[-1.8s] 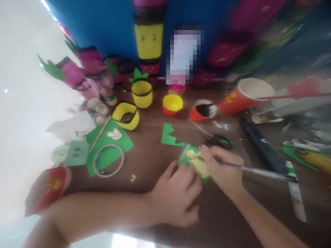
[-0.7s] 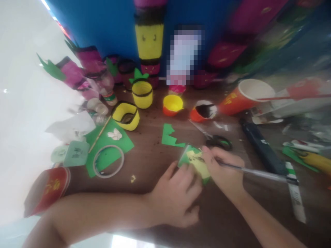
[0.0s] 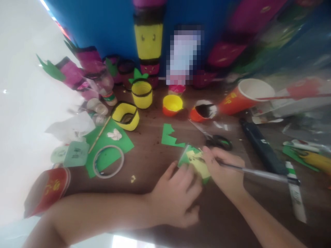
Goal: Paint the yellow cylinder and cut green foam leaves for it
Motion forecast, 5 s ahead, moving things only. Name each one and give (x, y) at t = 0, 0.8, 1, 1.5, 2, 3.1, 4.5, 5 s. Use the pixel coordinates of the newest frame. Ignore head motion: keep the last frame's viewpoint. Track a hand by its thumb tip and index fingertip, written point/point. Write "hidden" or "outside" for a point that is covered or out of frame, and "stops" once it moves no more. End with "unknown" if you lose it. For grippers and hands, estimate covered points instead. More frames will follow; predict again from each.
clear pen with black cap: (248, 171) (247, 170) (247, 170) (248, 170) (249, 170) (260, 174) hidden hidden
black-handled scissors: (212, 138) (212, 138) (212, 138) (212, 138) (212, 138) (212, 138) (231, 146) (226, 165)
pale yellow foam sheet: (199, 164) (198, 164) (198, 165) (198, 164) (199, 164) (201, 164) (195, 159) (184, 152)
left hand: (199, 209)/(201, 178) (198, 208)/(201, 179) (199, 209)/(201, 179) (198, 208)/(201, 179) (199, 208)/(200, 179) (199, 209)/(201, 180) (186, 160)/(185, 160) (179, 150)/(182, 143)
right hand: (203, 147)/(213, 165) (203, 147)/(214, 166) (203, 147)/(215, 167) (204, 147)/(215, 166) (203, 147)/(216, 167) (213, 148)/(214, 163) (242, 158)/(239, 156) (234, 174)/(234, 175)

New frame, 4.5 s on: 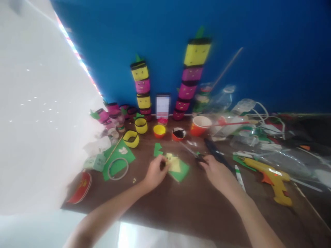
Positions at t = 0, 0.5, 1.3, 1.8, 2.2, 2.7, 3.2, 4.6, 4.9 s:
black-handled scissors: (197, 156) (187, 163) (182, 168) (182, 168) (183, 166) (185, 172) stops
pale yellow foam sheet: (173, 163) (166, 159) (169, 163) (169, 164) (167, 162) stops
left hand: (168, 164)/(168, 164) (163, 157)/(165, 153) (167, 158)/(167, 155) (168, 160)/(169, 156) (166, 158)/(166, 155) (166, 156)/(164, 149) (165, 156)/(161, 150) stops
right hand: (202, 162)/(202, 162) (187, 164)/(193, 169) (181, 172)/(185, 176) (180, 172)/(185, 176) (180, 171)/(189, 174) (182, 176)/(193, 179) stops

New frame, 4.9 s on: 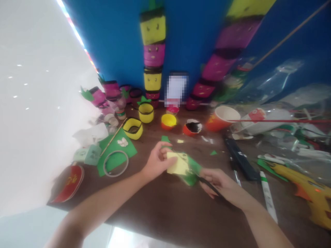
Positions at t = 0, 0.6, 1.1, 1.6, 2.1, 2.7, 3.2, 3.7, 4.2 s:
pale yellow foam sheet: (177, 163) (181, 164) (183, 169) (182, 170) (167, 184) stops
small yellow foam cutout with pen marks: hidden hidden hidden hidden (180, 159) (174, 151) (176, 153) (178, 157) (177, 153)
left hand: (178, 157)/(171, 147) (181, 159)/(174, 149) (182, 162)/(179, 150) (182, 163)/(179, 155) (180, 156)/(179, 155) (173, 147)/(172, 148) (176, 149)/(173, 150) (179, 153)/(174, 153) (179, 154)/(172, 151)
right hand: (196, 183)/(208, 187) (194, 182)/(208, 186) (194, 185)/(209, 188) (195, 187)/(210, 189) (194, 187)/(205, 189) (198, 184)/(212, 187) (190, 182)/(205, 185) (189, 180)/(203, 184) (189, 178)/(202, 182)

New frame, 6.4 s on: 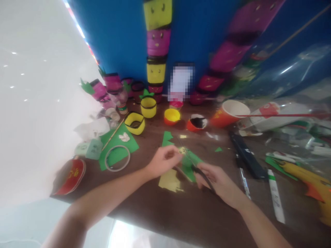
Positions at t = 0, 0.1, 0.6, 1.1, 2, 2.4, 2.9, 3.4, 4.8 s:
right hand: (191, 174)/(202, 180) (191, 175)/(202, 181) (194, 177)/(203, 182) (194, 176)/(204, 181) (194, 179)/(204, 182) (193, 179)/(205, 182) (191, 177)/(204, 182) (193, 177)/(203, 182) (196, 178)/(207, 184)

